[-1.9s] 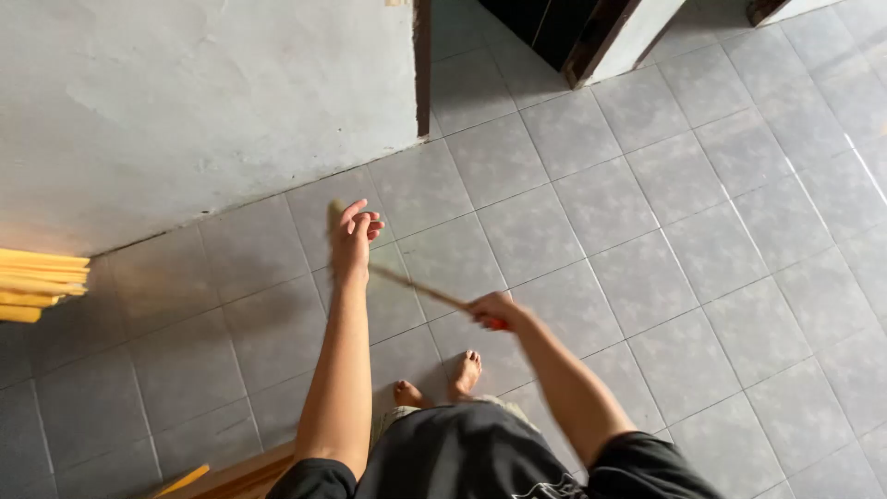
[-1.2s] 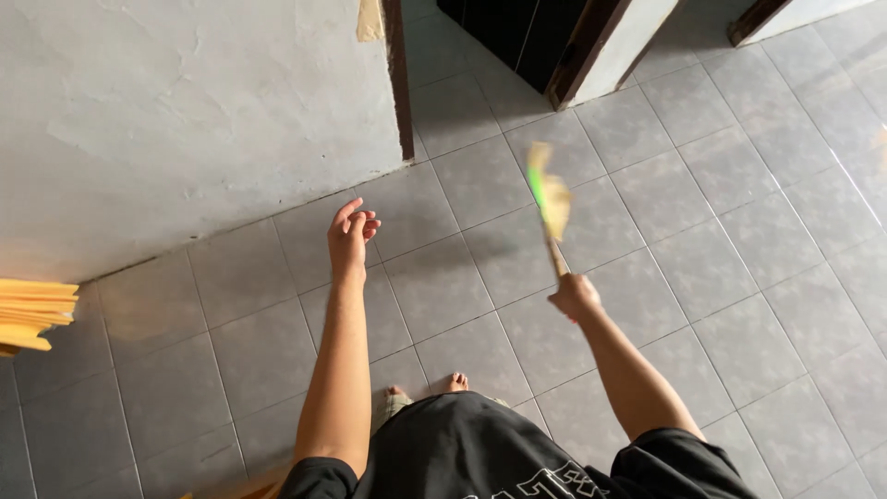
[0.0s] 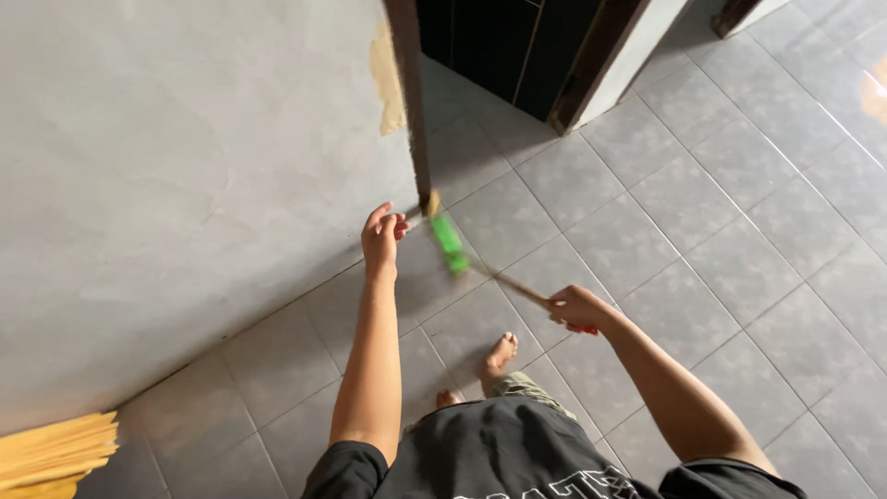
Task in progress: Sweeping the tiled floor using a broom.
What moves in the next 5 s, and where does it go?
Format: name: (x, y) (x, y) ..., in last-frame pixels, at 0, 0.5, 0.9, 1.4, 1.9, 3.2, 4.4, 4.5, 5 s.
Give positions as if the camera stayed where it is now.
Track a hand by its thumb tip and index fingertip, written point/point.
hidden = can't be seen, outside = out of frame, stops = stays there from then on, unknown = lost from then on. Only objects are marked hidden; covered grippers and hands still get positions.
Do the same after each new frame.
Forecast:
straw broom with green collar and bamboo handle: (492, 272) (484, 266) (582, 208) (479, 223) (608, 249) (599, 482) (697, 467) outside outside
left hand: (393, 217)/(393, 203) (409, 198)/(411, 186) (446, 167)/(450, 156) (521, 127)/(529, 119) (545, 129)/(556, 124) (773, 381)/(783, 390) (717, 446)/(724, 460) (713, 463)/(720, 478) (676, 495)/outside
right hand: (551, 313)/(551, 313) (540, 280)/(542, 284) (580, 278)/(580, 283) (520, 271)/(516, 269) (579, 320)/(575, 323) (491, 480)/(496, 479) (594, 458)/(584, 460) (547, 490)/(541, 483) (369, 471)/(360, 475)

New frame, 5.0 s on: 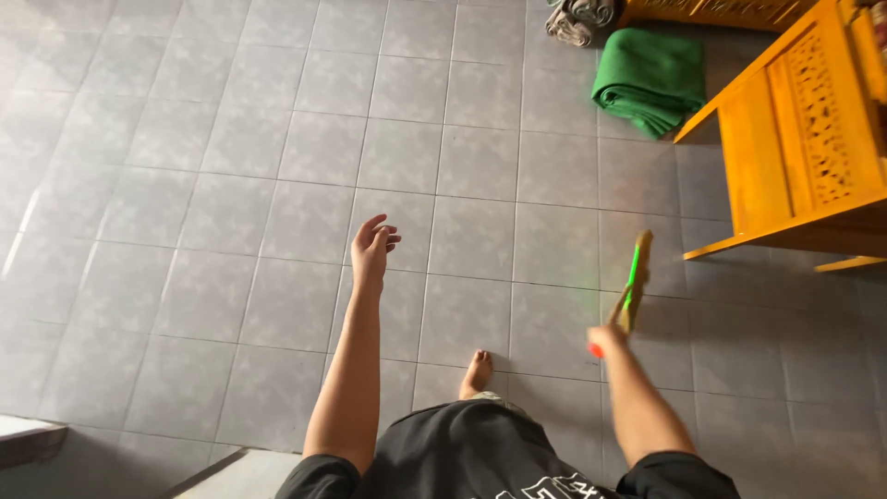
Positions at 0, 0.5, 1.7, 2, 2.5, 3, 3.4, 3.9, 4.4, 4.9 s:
straw broom with green collar and bamboo handle: (624, 298) (398, 276) (422, 297) (519, 239) (673, 273) (399, 226) (520, 157) (518, 218) (330, 146) (601, 182)
left hand: (384, 229)/(387, 215) (396, 238)/(396, 223) (422, 244)/(424, 229) (451, 238)/(453, 223) (460, 201)/(462, 188) (400, 173)/(401, 162) (415, 139)/(417, 127) (352, 130)/(358, 119) (303, 112)/(308, 101) (391, 107)/(395, 97)
right hand: (591, 334)/(600, 336) (443, 309)/(445, 309) (469, 330)/(469, 330) (572, 324)/(574, 324) (619, 298)/(621, 304) (421, 256)/(426, 255) (566, 242)/(567, 237) (493, 263)/(498, 267) (381, 202)/(382, 201) (570, 227)/(572, 231)

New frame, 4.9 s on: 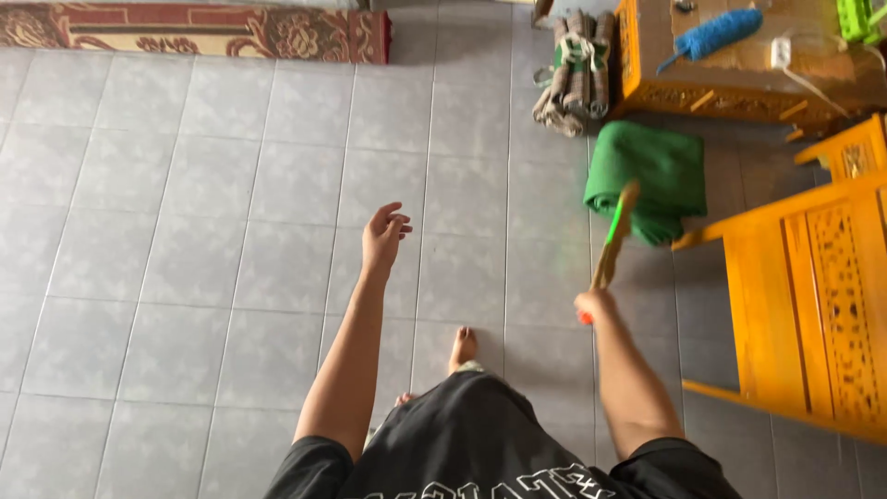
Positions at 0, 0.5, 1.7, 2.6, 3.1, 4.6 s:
straw broom with green collar and bamboo handle: (607, 258) (406, 244) (316, 204) (401, 175) (386, 93) (477, 73)
left hand: (398, 219)/(401, 204) (406, 208)/(404, 194) (293, 152)/(294, 139) (295, 106)/(295, 93) (295, 93)/(294, 83) (276, 84)/(269, 77)
right hand: (577, 303)/(580, 309) (443, 272)/(445, 271) (368, 239)/(371, 238) (410, 222)/(413, 222) (438, 144)/(439, 146) (475, 126)/(479, 129)

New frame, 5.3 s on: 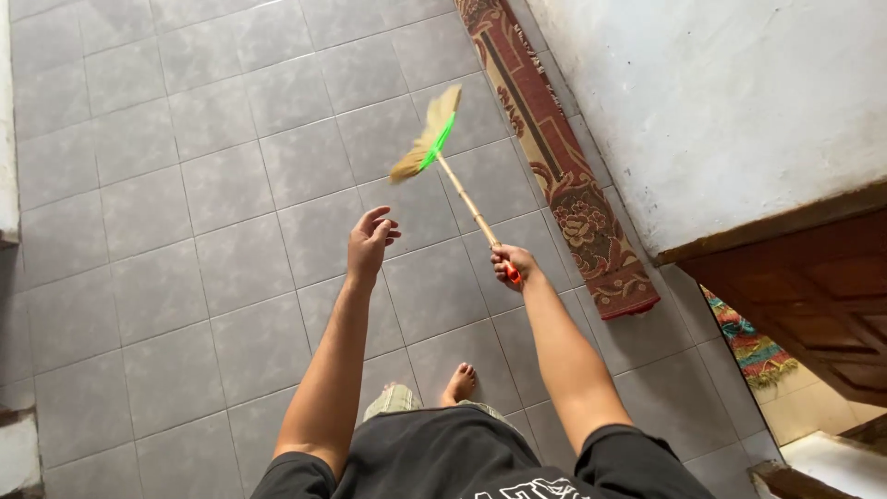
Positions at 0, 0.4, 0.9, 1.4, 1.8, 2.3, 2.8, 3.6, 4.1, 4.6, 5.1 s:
straw broom with green collar and bamboo handle: (455, 184) (561, 281) (495, 203) (572, 257) (450, 259) (503, 119) (567, 249) (533, 133) (505, 178) (395, 80) (399, 383)
left hand: (386, 222)/(389, 209) (431, 209)/(435, 198) (387, 224)/(390, 214) (430, 195)/(433, 185) (382, 206)/(384, 195) (379, 163)/(382, 153) (398, 143)/(399, 133) (423, 123)/(422, 111) (422, 111)/(419, 101) (353, 125)/(352, 116) (326, 239)/(321, 232)
right hand: (493, 246)/(492, 249) (542, 315)/(544, 323) (503, 218)/(509, 223) (557, 317)/(560, 319) (456, 266)/(461, 267) (523, 185)/(521, 188) (531, 228)/(536, 229) (551, 168)/(548, 173) (499, 146)/(501, 148) (473, 157)/(469, 155) (439, 324)/(444, 317)

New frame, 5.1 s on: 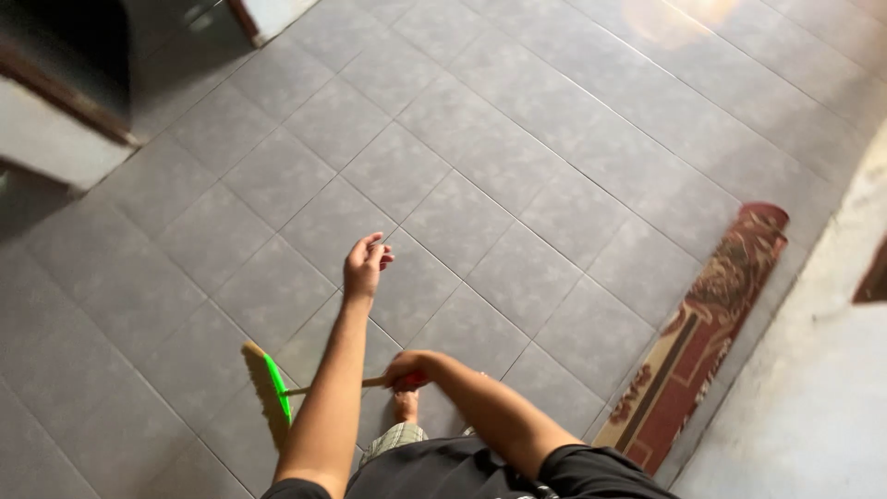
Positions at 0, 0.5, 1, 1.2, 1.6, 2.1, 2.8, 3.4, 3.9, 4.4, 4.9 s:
straw broom with green collar and bamboo handle: (308, 391) (493, 233) (340, 290) (267, 395) (388, 252) (278, 299) (362, 212) (134, 295) (249, 242) (201, 196) (179, 225)
left hand: (378, 245)/(382, 235) (350, 279)/(350, 268) (302, 281)/(301, 269) (266, 287)/(264, 273) (220, 310)/(218, 293) (204, 304)/(204, 289) (177, 262)/(176, 249) (122, 211)/(132, 206) (48, 249)/(67, 242) (62, 206)/(80, 205) (11, 176)/(30, 175)
right hand: (384, 385)/(393, 385) (534, 264)/(536, 267) (421, 315)/(411, 306) (348, 386)/(349, 384) (438, 271)/(438, 268) (377, 336)/(366, 326) (413, 234)/(420, 239) (248, 292)/(246, 291) (313, 240)/(321, 240) (275, 234)/(272, 230) (242, 219)/(254, 224)

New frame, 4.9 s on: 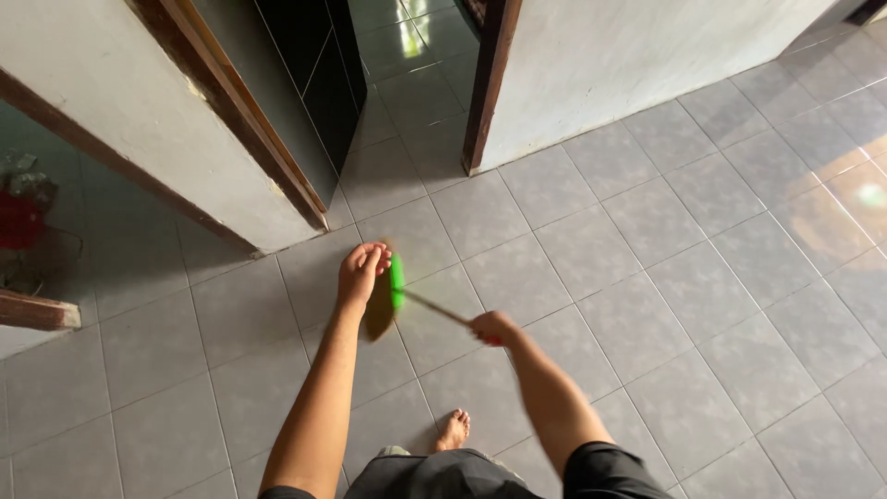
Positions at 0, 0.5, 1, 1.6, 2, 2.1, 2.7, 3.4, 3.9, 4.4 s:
straw broom with green collar and bamboo handle: (417, 299) (505, 260) (335, 332) (480, 232) (393, 272) (427, 266) (566, 206) (666, 188) (562, 194) (671, 184)
left hand: (376, 248)/(383, 249) (378, 243)/(385, 244) (345, 230)/(352, 232) (328, 201)/(336, 202) (412, 174)/(420, 175) (427, 176)/(435, 177) (519, 150)/(526, 155) (577, 75)/(583, 82) (641, 91)/(646, 97) (613, 83)/(618, 89)
right hand: (466, 322)/(473, 332) (510, 333)/(515, 340) (380, 352)/(381, 353) (474, 299)/(479, 302) (442, 312)/(446, 305) (472, 305)/(475, 308) (545, 277)/(553, 279) (611, 228)/(614, 231) (608, 246)/(603, 247) (655, 213)/(655, 216)

